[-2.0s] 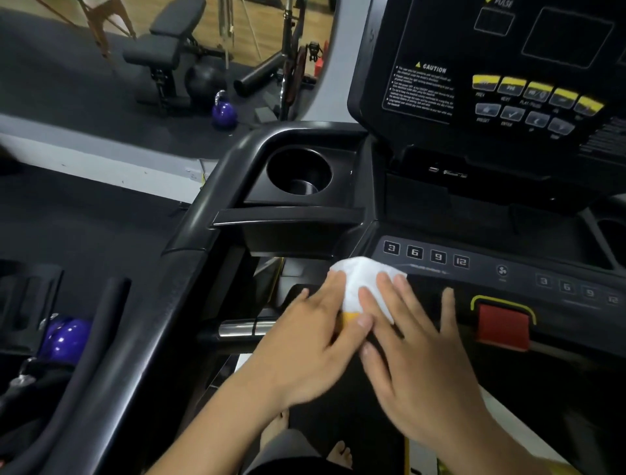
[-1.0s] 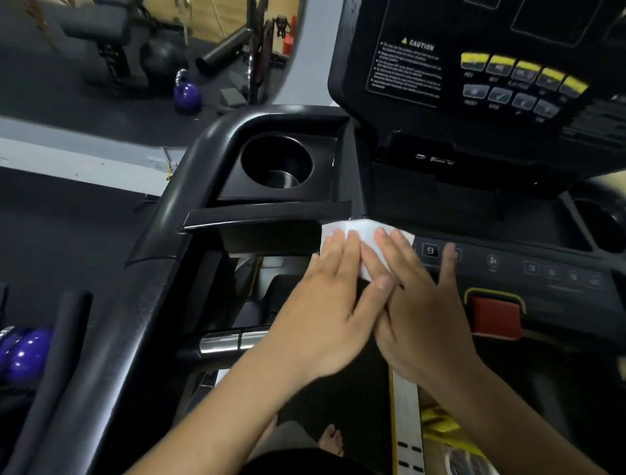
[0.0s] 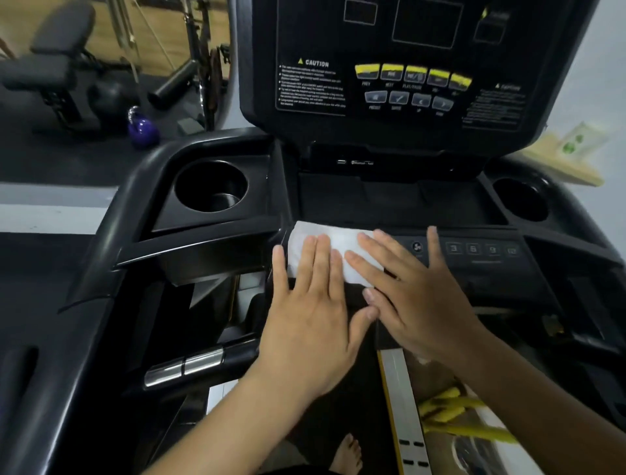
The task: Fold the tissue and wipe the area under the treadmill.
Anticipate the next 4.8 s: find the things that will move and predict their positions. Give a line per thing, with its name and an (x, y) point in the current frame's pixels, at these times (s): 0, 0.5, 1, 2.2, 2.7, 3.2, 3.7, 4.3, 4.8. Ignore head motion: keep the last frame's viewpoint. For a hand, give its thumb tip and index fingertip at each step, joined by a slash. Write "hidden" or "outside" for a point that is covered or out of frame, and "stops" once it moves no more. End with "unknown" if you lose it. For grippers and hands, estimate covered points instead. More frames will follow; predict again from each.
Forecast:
white tissue: (335, 249) (340, 249) (377, 244) (332, 235) (291, 269) (362, 232) (482, 239) (502, 279) (529, 245)
left hand: (368, 305)/(327, 257) (352, 315)/(333, 262) (382, 299)/(364, 246) (335, 310)/(317, 237) (292, 355)/(269, 281) (388, 291)/(358, 237) (508, 301)/(485, 240) (503, 340)/(485, 293) (571, 328)/(547, 254)
right hand: (370, 288)/(355, 256) (363, 289)/(360, 249) (377, 281)/(374, 246) (337, 274)/(333, 236) (286, 323)/(280, 281) (382, 279)/(369, 244) (497, 284)/(482, 250) (509, 337)/(493, 295) (545, 280)/(540, 241)

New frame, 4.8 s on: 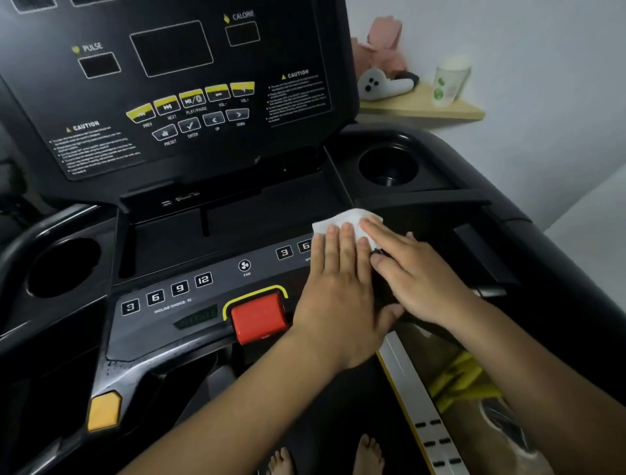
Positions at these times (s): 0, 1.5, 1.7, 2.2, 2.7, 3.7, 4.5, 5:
white tissue: (347, 226) (269, 259) (199, 275) (92, 319) (137, 349) (187, 284) (378, 263) (300, 233)
left hand: (404, 298)/(364, 230) (288, 318)/(265, 271) (218, 333)/(201, 293) (98, 398)/(96, 339) (95, 398)/(120, 354) (191, 327)/(193, 283) (408, 312)/(384, 260) (298, 272)/(286, 236)
right hand: (375, 255)/(363, 217) (277, 301)/(292, 258) (203, 321)/(222, 272) (79, 385)/(100, 319) (177, 399)/(190, 341) (214, 326)/(211, 285) (405, 314)/(395, 270) (303, 273)/(305, 232)

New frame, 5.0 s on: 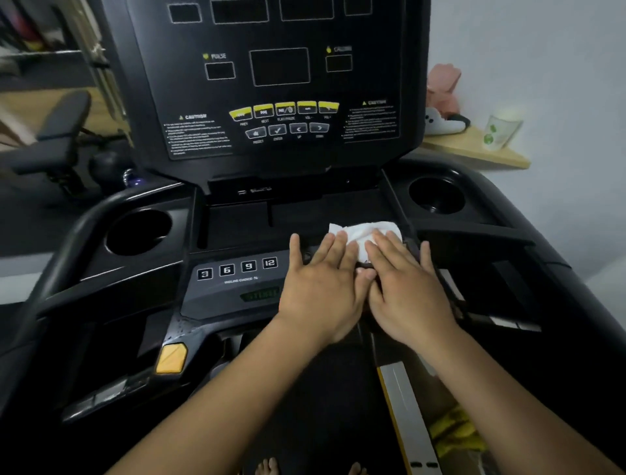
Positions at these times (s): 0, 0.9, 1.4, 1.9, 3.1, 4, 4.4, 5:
white tissue: (364, 237) (173, 326) (263, 284) (412, 268) (184, 260) (169, 268) (180, 328) (198, 261)
left hand: (363, 268)/(349, 238) (138, 357)/(169, 345) (269, 346)/(263, 309) (424, 319)/(407, 277) (181, 294)/(196, 264) (152, 290)/(174, 309) (150, 357)/(176, 346) (193, 298)/(194, 273)
right hand: (362, 272)/(363, 238) (169, 410)/(179, 346) (277, 316)/(284, 286) (423, 304)/(425, 275) (191, 305)/(196, 261) (175, 317)/(184, 275) (201, 394)/(201, 336) (211, 303)/(220, 267)

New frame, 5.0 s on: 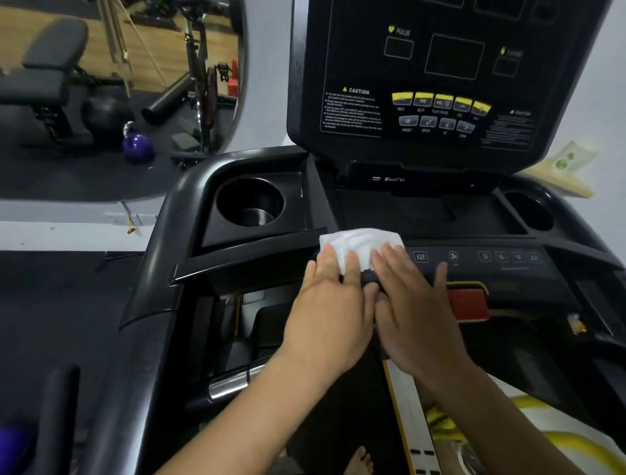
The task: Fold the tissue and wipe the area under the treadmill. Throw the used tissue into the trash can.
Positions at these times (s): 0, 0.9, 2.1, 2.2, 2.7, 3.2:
white tissue: (360, 246) (343, 307) outside outside hidden hidden
left hand: (368, 285)/(344, 257) (353, 338)/(353, 320) outside outside unknown
right hand: (382, 292)/(374, 255) (360, 393)/(338, 316) outside outside unknown

